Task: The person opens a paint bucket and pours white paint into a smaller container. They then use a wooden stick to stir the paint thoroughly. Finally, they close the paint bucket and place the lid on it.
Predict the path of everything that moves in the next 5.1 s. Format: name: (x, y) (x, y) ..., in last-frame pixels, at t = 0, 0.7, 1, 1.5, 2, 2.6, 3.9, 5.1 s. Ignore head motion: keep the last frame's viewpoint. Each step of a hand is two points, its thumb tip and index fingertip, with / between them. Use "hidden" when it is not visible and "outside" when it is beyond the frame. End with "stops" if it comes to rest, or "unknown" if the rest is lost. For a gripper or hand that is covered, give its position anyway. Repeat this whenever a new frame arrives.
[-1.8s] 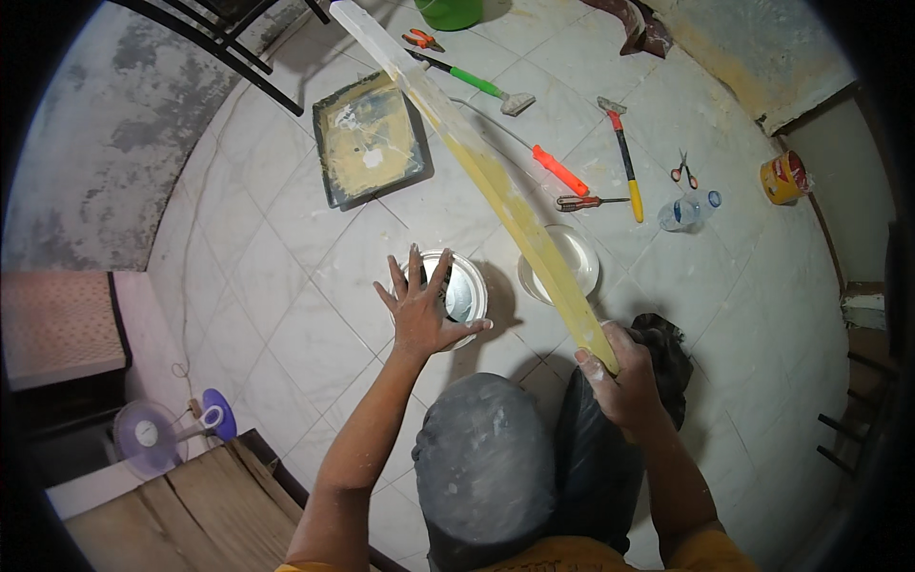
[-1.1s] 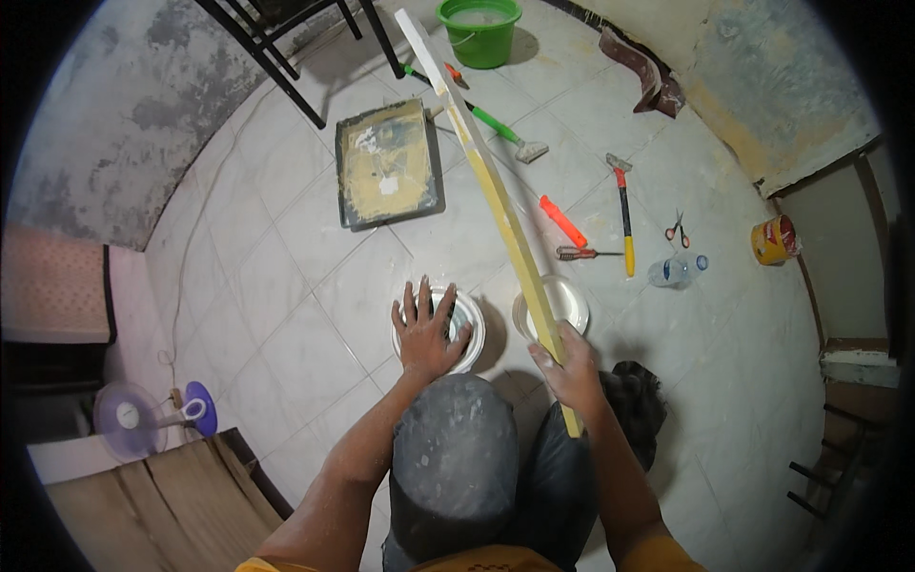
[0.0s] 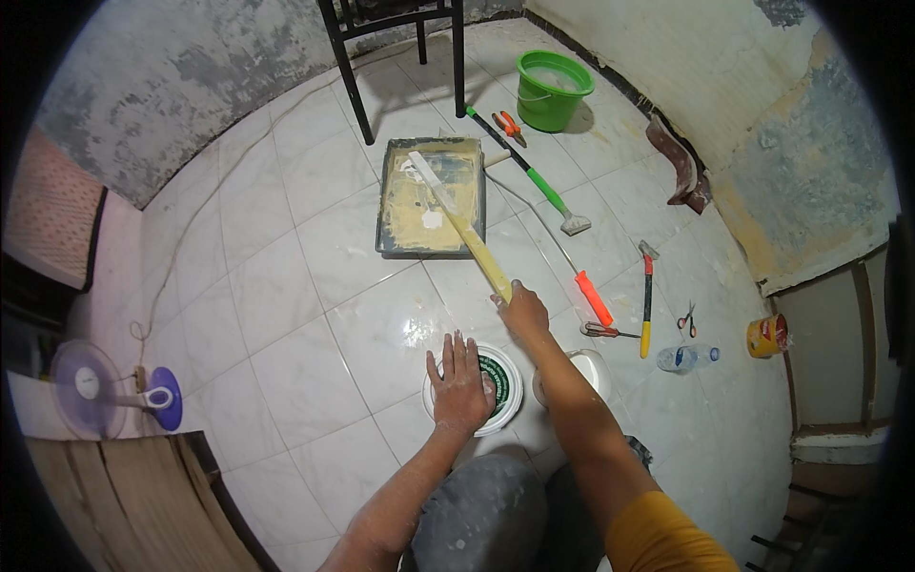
long yellow wooden stirring stick: (479, 255) (472, 230) (493, 238) stops
orange paint bucket with white and green lid: (476, 388) (476, 388) (476, 388) (476, 388) (474, 368) (475, 358) (458, 368) (481, 384)
left hand: (484, 379)/(468, 343) (480, 379)/(462, 343) (484, 376)/(466, 339) (483, 372)/(466, 340) (456, 393)/(423, 369) (445, 334)/(435, 308) (434, 330)/(416, 298) (448, 372)/(424, 351)
right hand: (495, 298)/(514, 296) (472, 265)/(493, 233) (489, 306)/(511, 264) (495, 355)/(529, 320) (443, 317)/(440, 273) (451, 372)/(470, 323) (455, 357)/(488, 315) (463, 365)/(458, 321)

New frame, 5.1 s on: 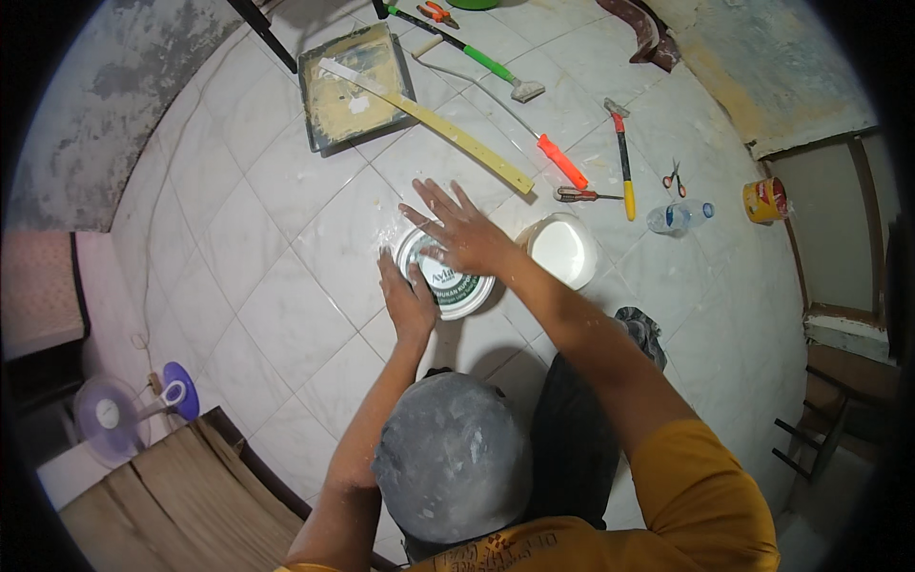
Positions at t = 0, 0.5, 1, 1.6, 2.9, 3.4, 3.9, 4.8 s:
orange paint bucket with white and green lid: (448, 270) (443, 266) (430, 261) (420, 263) (430, 251) (436, 248) (441, 300) (711, 385)
left hand: (412, 266)/(385, 250) (416, 245)/(390, 214) (402, 290)/(375, 272) (388, 257)/(366, 238) (442, 260)/(436, 219) (444, 259)/(433, 218) (407, 290)/(384, 276) (728, 375)/(711, 343)
right hand: (422, 254)/(404, 208) (449, 251)/(480, 206) (410, 203)/(404, 161) (412, 268)/(407, 220) (485, 246)/(481, 252) (471, 242)/(478, 252) (473, 304)/(480, 305) (704, 425)/(686, 420)

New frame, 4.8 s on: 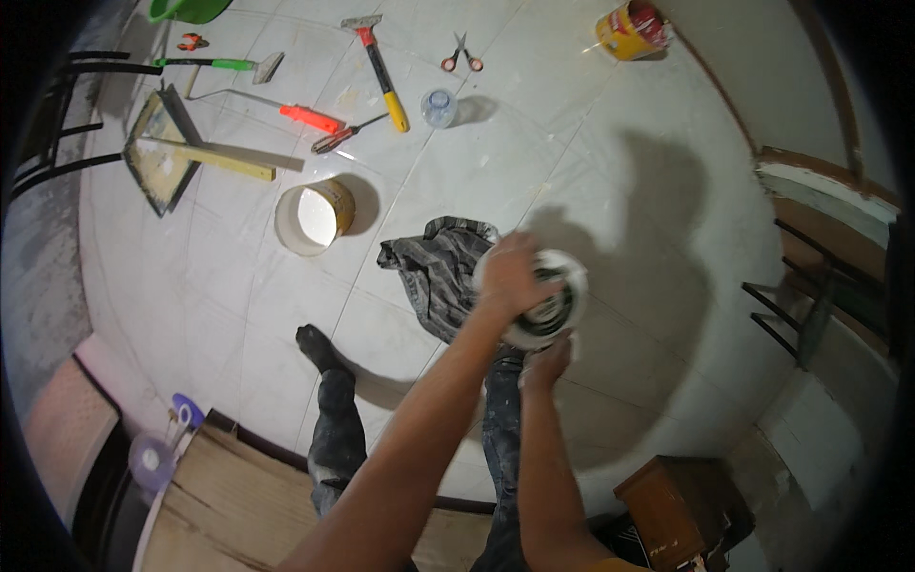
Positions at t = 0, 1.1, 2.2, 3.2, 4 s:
orange paint bucket with white and green lid: (533, 296) (600, 236) stops
dark striped rag: (436, 273) (433, 284) (295, 294) (220, 297) (445, 295)
left hand: (563, 279)/(535, 240) (302, 309)/(308, 307) (245, 360)/(236, 350) (201, 367)/(192, 367) (285, 356)/(262, 344)
right hand: (570, 330)/(555, 322) (419, 282)/(432, 240) (315, 316)/(287, 292) (228, 314)/(210, 317) (437, 319)/(424, 287)

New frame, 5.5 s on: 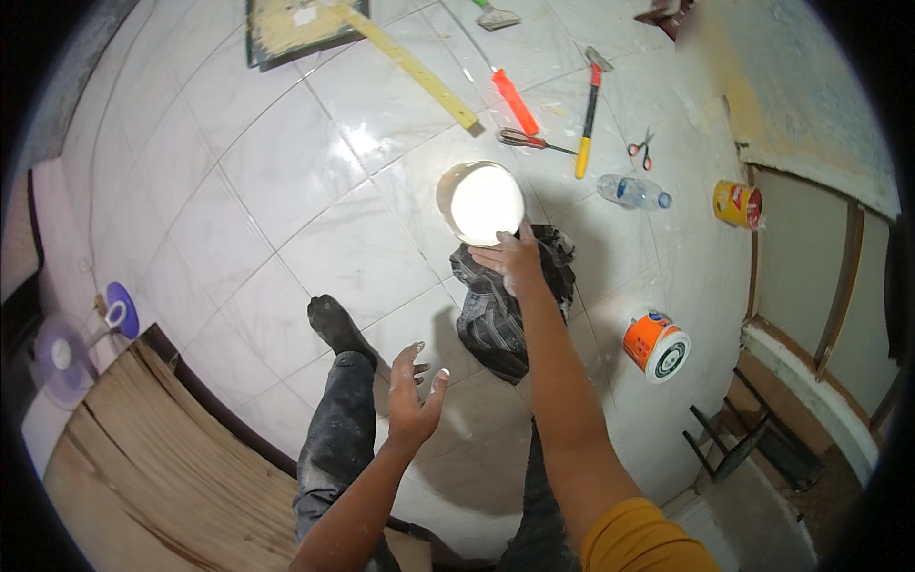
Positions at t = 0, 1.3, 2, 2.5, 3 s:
long yellow wooden stirring stick: (392, 50) (392, 50) (392, 50) (368, 70) (332, 47)
open yellow tub of white paint: (480, 203) (216, 86) (302, 60) (355, 156) (426, 359)
left hand: (440, 374)/(418, 347) (173, 110)/(212, 106) (361, 46)/(351, 76) (400, 62)/(395, 76) (374, 133)/(365, 130)
right hand: (501, 231)/(511, 214) (230, 147)/(278, 99) (260, 120)/(316, 138) (321, 233)/(358, 234) (441, 543)/(480, 460)

